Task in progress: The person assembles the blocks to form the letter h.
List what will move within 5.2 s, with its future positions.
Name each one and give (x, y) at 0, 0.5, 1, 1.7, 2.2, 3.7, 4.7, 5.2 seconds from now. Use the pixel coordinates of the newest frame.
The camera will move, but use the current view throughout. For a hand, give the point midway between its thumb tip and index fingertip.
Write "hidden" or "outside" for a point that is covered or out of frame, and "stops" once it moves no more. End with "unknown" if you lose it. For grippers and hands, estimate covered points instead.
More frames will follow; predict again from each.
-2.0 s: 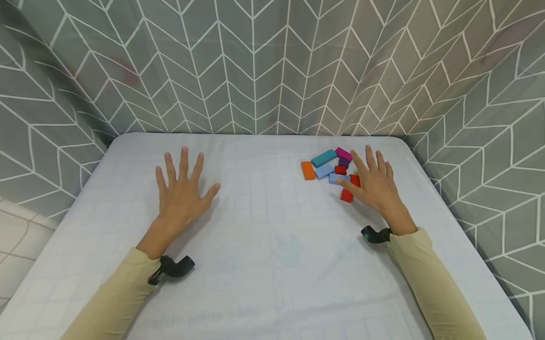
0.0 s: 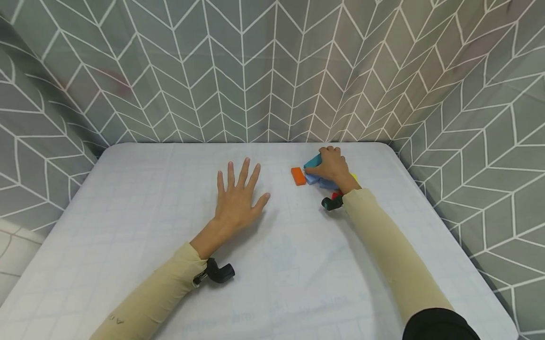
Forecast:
long teal block: (313, 162) (308, 158) (296, 166) (271, 187) (253, 209) (230, 248) stops
left hand: (261, 180) (248, 179) (231, 187) (217, 200) (221, 218) (226, 246) (235, 252) (232, 252)
right hand: (312, 160) (305, 156) (292, 165) (267, 187) (248, 210) (230, 246) (327, 188) (346, 187)

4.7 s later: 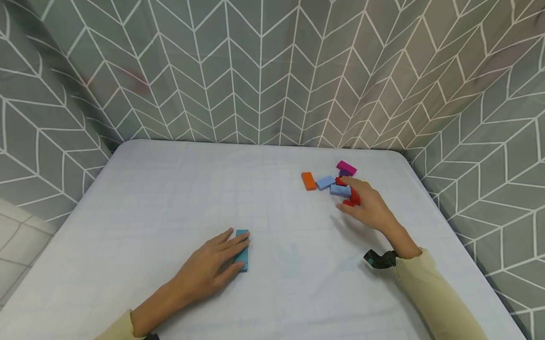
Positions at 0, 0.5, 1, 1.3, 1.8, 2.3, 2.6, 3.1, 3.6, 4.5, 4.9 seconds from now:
long yellow block: (365, 194) (365, 194) (365, 195) (365, 195) (366, 194) (367, 189) (363, 186) (351, 179) (343, 174) (313, 180) (296, 185)
right hand: (339, 194) (358, 194) (362, 200) (362, 199) (364, 198) (365, 192) (361, 189) (352, 182) (345, 176) (312, 185) (295, 189)

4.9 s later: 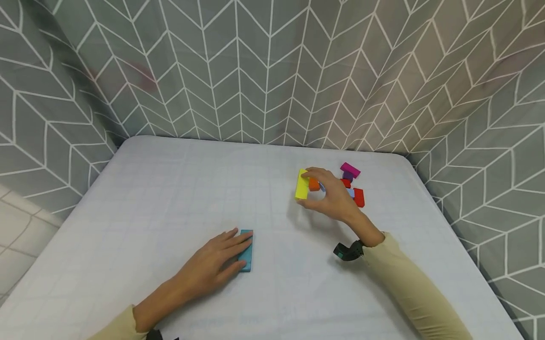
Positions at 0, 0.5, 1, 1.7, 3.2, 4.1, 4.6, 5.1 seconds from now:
long yellow block: (302, 185) (282, 191) (267, 199) (250, 209) (246, 216) stops
left hand: (246, 254) (247, 257) (248, 258) (247, 258) (246, 258) (246, 232) (246, 234) unknown
right hand: (300, 189) (279, 197) (263, 206) (246, 216) (243, 222) (287, 202) (318, 189) (330, 185)

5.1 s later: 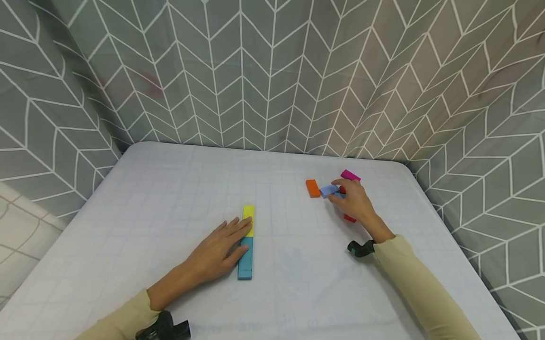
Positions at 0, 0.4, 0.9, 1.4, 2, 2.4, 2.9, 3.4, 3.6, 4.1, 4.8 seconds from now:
light blue block: (329, 190) (329, 190) (330, 190) (331, 188) (332, 186) (328, 183) (321, 182) (311, 180) (306, 180) (292, 179) (278, 182)
right hand: (330, 191) (329, 192) (328, 192) (330, 189) (332, 187) (328, 184) (320, 182) (311, 179) (305, 179) (291, 180) (276, 182)

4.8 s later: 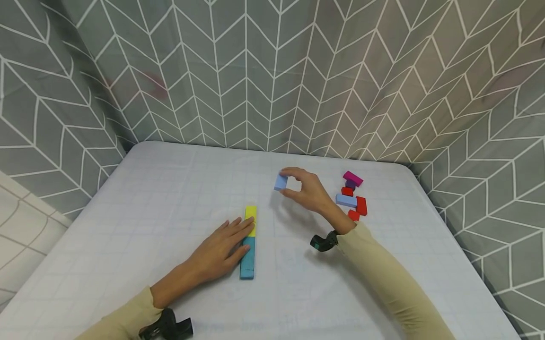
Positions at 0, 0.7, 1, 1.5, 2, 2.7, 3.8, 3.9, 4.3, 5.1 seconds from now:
light blue block: (281, 182) (271, 184) (265, 187) (257, 192) (255, 192) (251, 198) stops
right hand: (279, 183) (268, 185) (262, 188) (255, 192) (252, 193) (248, 198) (248, 199) (248, 199) (254, 196) (301, 190)

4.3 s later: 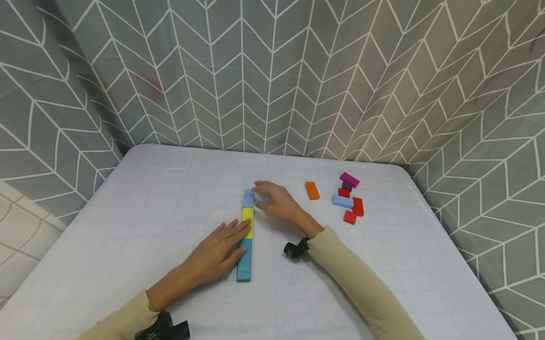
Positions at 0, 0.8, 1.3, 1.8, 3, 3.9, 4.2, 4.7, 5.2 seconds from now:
light blue block: (343, 201) (343, 201) (343, 201) (342, 201) (337, 201) (337, 194) (328, 189) (318, 184) (309, 181)
right hand: (251, 197) (297, 191) (326, 193) (343, 202) (337, 202) (337, 194) (327, 190) (315, 185) (308, 182)

